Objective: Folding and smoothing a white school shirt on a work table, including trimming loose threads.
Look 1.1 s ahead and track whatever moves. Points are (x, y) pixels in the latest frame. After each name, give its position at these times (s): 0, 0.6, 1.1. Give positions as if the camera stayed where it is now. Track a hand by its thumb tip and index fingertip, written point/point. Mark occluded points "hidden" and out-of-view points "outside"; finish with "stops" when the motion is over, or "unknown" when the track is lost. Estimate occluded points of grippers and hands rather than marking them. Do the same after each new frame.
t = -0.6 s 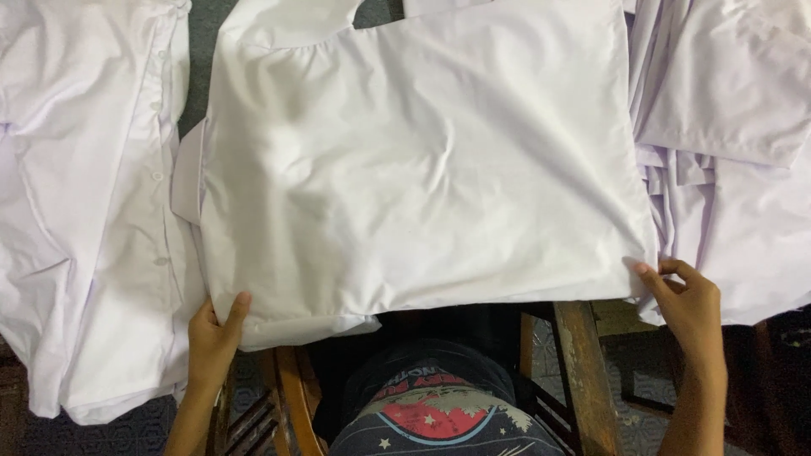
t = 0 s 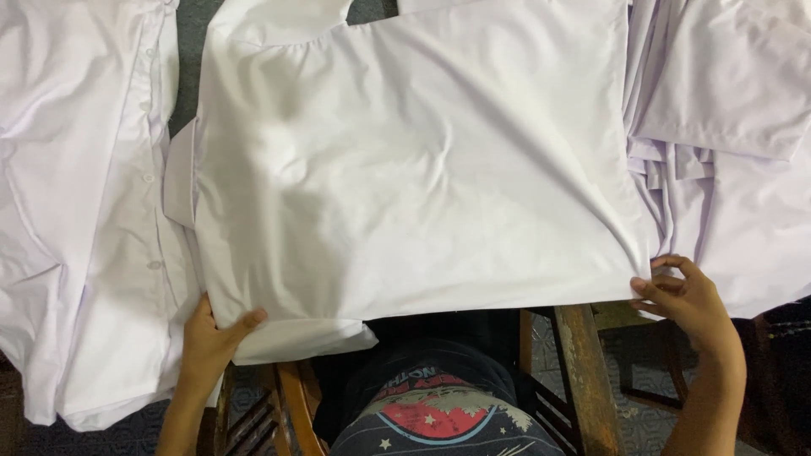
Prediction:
left hand: (263, 312)/(240, 291) (211, 209)/(194, 176) (234, 196)/(207, 161)
right hand: (638, 284)/(652, 272) (644, 177)/(645, 185) (643, 167)/(652, 173)

